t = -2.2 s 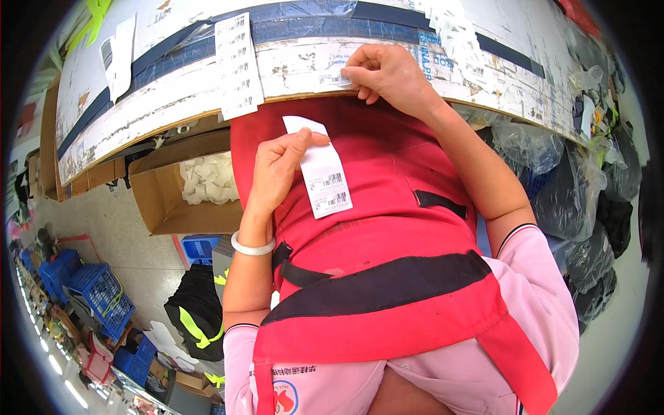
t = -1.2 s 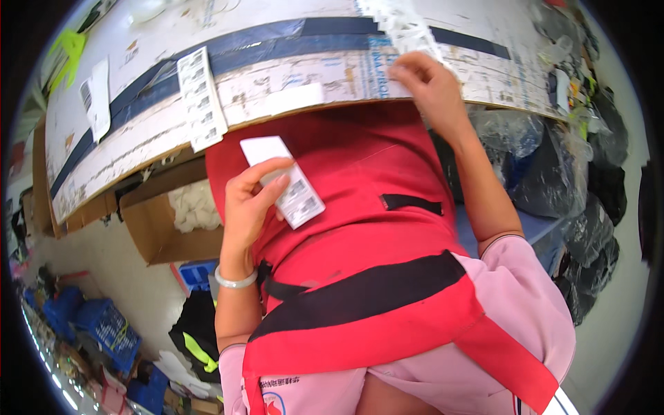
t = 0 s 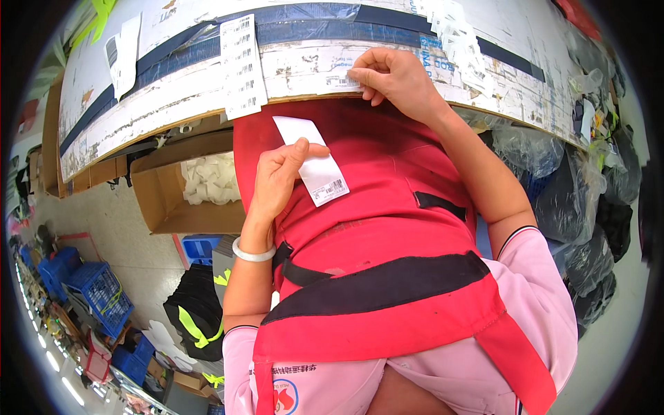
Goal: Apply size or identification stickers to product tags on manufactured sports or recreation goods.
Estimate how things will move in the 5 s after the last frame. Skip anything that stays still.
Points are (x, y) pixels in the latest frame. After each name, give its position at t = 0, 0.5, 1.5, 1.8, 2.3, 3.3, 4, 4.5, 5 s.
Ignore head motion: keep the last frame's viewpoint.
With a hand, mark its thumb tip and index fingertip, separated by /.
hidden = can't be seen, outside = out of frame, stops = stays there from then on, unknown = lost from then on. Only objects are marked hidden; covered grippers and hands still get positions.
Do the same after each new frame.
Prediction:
barcode sticker backing strip: (314, 162) (315, 161) (312, 161) (319, 157) (310, 140) (317, 153) (317, 152) (310, 150) (308, 147)
small barcode sticker: (339, 80) (336, 80) (470, 74) (468, 68) hidden hidden hidden hidden hidden
small barcode sticker: hidden hidden hidden hidden (315, 155) (338, 79) (335, 79) (431, 57) (470, 76)
left hand: (304, 140)/(324, 154) (307, 140)/(325, 152) (318, 159)/(327, 152) (325, 166)/(327, 147) (326, 161)/(331, 150) (291, 132)/(329, 151) (294, 133)/(327, 150) (310, 151)/(319, 148) (308, 147)/(317, 146)
right hand: (354, 73)/(355, 77) (348, 71)/(352, 77) (477, 72)/(480, 72) (457, 75)/(465, 63) (337, 149)/(339, 151) (349, 70)/(353, 75) (345, 73)/(349, 76) (449, 60)/(445, 63) (481, 92)/(492, 80)

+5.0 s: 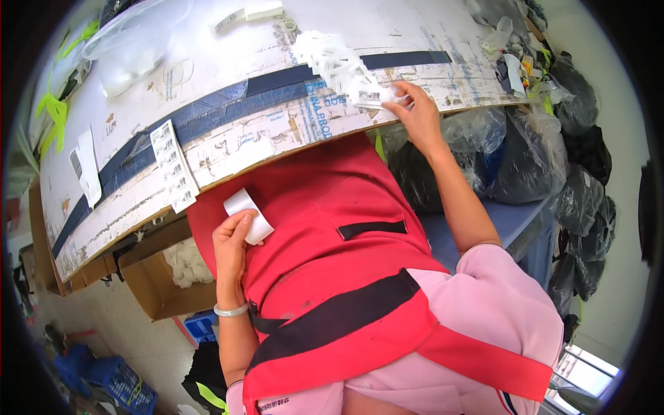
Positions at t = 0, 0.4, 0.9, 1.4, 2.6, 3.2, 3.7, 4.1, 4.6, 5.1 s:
barcode sticker backing strip: (248, 216) (250, 214) (188, 262) (206, 261) hidden hidden hidden hidden hidden hidden
barcode sticker backing strip: (173, 166) (173, 166) (173, 166) (173, 166) (230, 240) (234, 242) (246, 228) stops
small barcode sticker: (371, 95) (346, 84) hidden hidden hidden hidden hidden hidden hidden hidden
small barcode sticker: hidden hidden hidden hidden (212, 211) (224, 213) (236, 159) (244, 157) stops
left hand: (248, 216)/(256, 212) (249, 215)/(256, 211) (176, 261)/(177, 253) (200, 261)/(198, 255) (224, 207)/(231, 205) (235, 214)/(234, 209) (237, 205)/(244, 201) (230, 203)/(239, 200) stops
right hand: (387, 106)/(394, 89) (364, 90)/(363, 77) (355, 94)/(352, 83) (211, 199)/(191, 181) (231, 195)/(232, 200) (245, 203)/(245, 210) (254, 148)/(256, 153) (257, 146)/(262, 148) stops

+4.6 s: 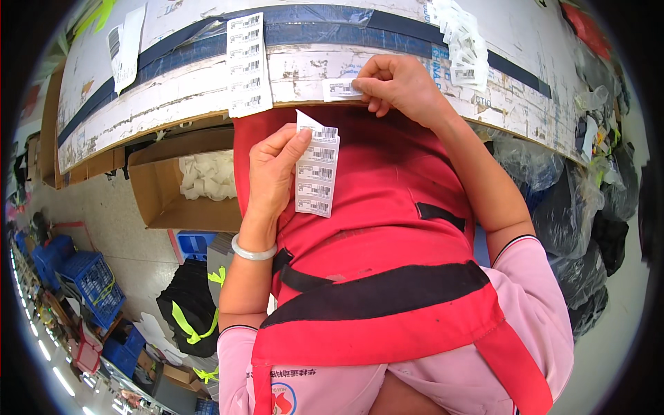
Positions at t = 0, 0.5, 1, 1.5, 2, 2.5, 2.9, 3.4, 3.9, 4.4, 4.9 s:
barcode sticker backing strip: (316, 166) (315, 167) (315, 169) (309, 165) (322, 162) (311, 170) (314, 168) (313, 169) (312, 169) (314, 168) (303, 167)
small barcode sticker: (343, 89) (343, 89) (363, 88) (465, 76) (472, 79) (472, 79) (472, 79) (472, 79) (472, 79) (472, 79) hidden
small barcode sticker: hidden hidden hidden hidden (331, 132) (345, 94) (347, 88) (344, 90) (343, 89) (354, 89) (478, 81)
left hand: (306, 132)/(317, 133) (307, 132)/(318, 133) (308, 135)/(317, 133) (305, 133)/(315, 128) (321, 138)/(327, 134) (292, 121)/(308, 130) (294, 117)/(310, 127) (295, 118)/(312, 126) (294, 117)/(312, 127) (298, 118)/(314, 127) (289, 117)/(308, 121)
right hand: (356, 82)/(360, 86) (356, 81)/(360, 87) (379, 84)/(379, 90) (471, 78)/(484, 79) (352, 131)/(350, 133) (367, 94)/(365, 94) (359, 78)/(362, 84) (356, 80)/(360, 85) (353, 80)/(357, 85) (367, 82)/(370, 87) (477, 83)/(491, 81)

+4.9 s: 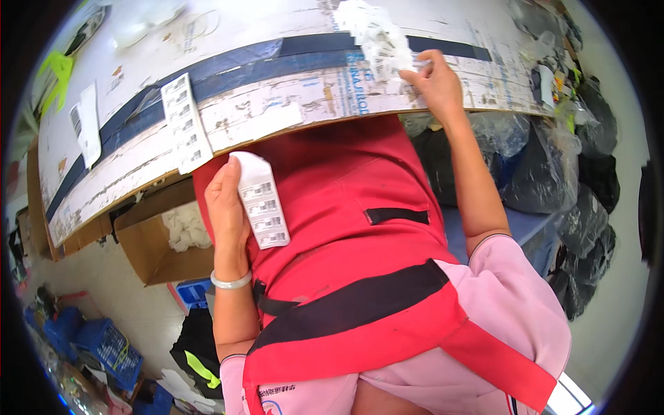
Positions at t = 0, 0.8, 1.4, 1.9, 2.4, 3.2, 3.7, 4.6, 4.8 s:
barcode sticker backing strip: (261, 201) (274, 204) (274, 207) (272, 208) (274, 208) (263, 209) (268, 198) (271, 204) (272, 204)
small barcode sticker: hidden (254, 184) (277, 120) (272, 121) (271, 121) (389, 71) hidden hidden hidden
small barcode sticker: hidden hidden hidden hidden hidden hidden (273, 200) (278, 120) (273, 120)
left hand: (231, 161)/(249, 160) (265, 191)/(266, 177) (237, 166)/(265, 170) (241, 165)/(266, 169) (243, 165)/(267, 169) (247, 199)/(256, 181) (260, 188)/(266, 174) (250, 179)/(272, 183) (256, 178)/(272, 183)
right hand: (405, 72)/(418, 65) (275, 178)/(277, 181) (287, 108)/(290, 113) (280, 109)/(285, 113) (280, 109)/(285, 114) (398, 70)/(401, 73) (305, 185)/(308, 182) (289, 112)/(293, 115) (284, 109)/(286, 113)

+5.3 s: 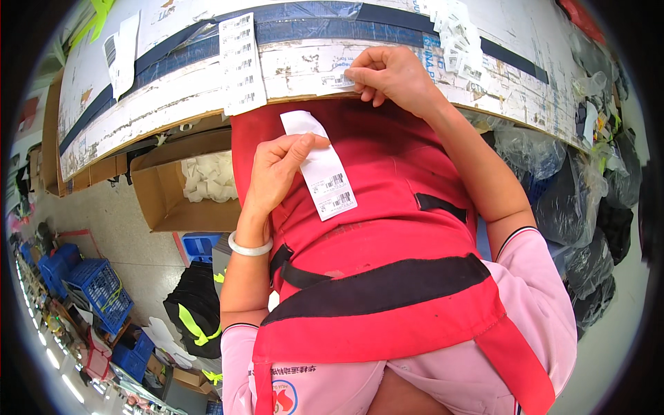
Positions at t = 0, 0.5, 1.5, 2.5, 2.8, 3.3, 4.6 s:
barcode sticker backing strip: (321, 167) (322, 168) (317, 170) (312, 144) (312, 157) stops
small barcode sticker: (336, 80) (336, 81) (460, 69) hidden hidden hidden hidden
small barcode sticker: hidden hidden hidden (328, 154) (344, 81) (336, 80) (463, 67)
left hand: (311, 139)/(323, 144) (315, 141)/(326, 146) (302, 156)/(318, 149) (322, 162)/(330, 157) (305, 144)/(323, 151) (307, 144)/(325, 152) (313, 149)/(320, 142)
right hand: (348, 72)/(352, 77) (348, 72)/(353, 78) (470, 73)/(476, 74) (342, 139)/(342, 138) (360, 75)/(360, 80) (351, 74)/(352, 78) (476, 72)/(474, 76)

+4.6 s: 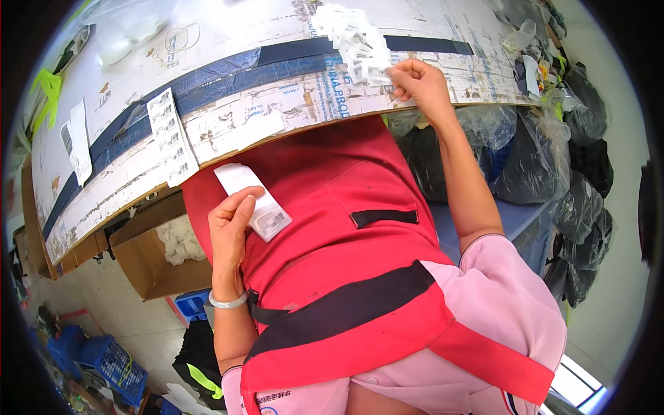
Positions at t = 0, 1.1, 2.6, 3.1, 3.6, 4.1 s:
barcode sticker backing strip: (253, 201) (243, 189) (262, 199) stops
small barcode sticker: hidden (261, 199) (257, 132) (256, 131) (261, 128) (357, 102)
left hand: (251, 196)/(257, 188) (264, 204)/(267, 194) (254, 190)/(276, 197) (254, 189)/(276, 195) (254, 190)/(274, 197) (255, 198)/(265, 197)
right hand: (388, 73)/(390, 76) (276, 184)/(275, 186) (263, 118)/(269, 122) (263, 118)/(269, 121) (271, 114)/(274, 122) (369, 99)/(366, 102)

